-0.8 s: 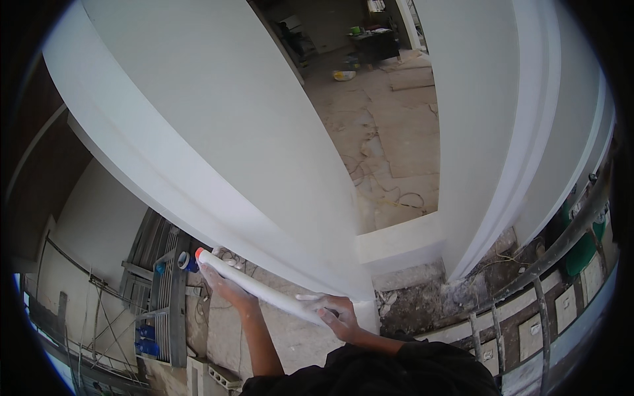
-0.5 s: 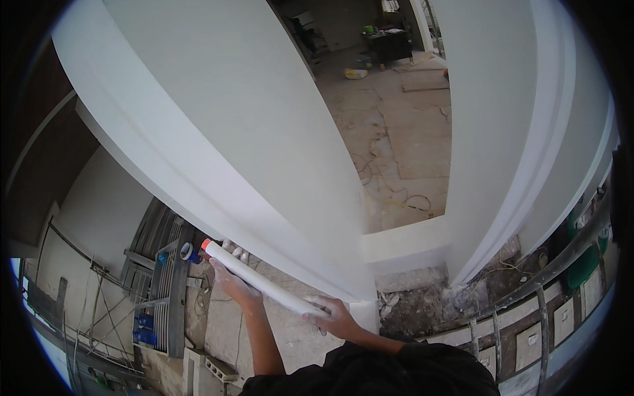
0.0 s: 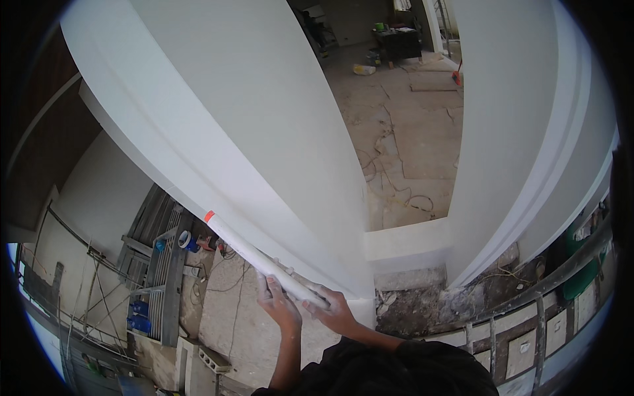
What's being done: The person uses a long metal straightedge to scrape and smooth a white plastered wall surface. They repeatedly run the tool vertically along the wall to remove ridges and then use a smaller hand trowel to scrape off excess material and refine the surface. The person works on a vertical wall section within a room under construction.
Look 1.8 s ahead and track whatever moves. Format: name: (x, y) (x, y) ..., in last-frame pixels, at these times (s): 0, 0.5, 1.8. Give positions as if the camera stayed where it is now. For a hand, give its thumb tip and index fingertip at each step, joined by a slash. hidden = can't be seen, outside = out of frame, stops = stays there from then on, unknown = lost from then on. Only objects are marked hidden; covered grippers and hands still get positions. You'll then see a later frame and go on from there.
long white straightedge with red end caps: (263, 263) (270, 256) (210, 230)
left hand: (269, 277)/(263, 262) (275, 268)/(262, 252) (228, 254)/(206, 244)
right hand: (304, 303)/(305, 287) (326, 295)/(317, 280) unknown

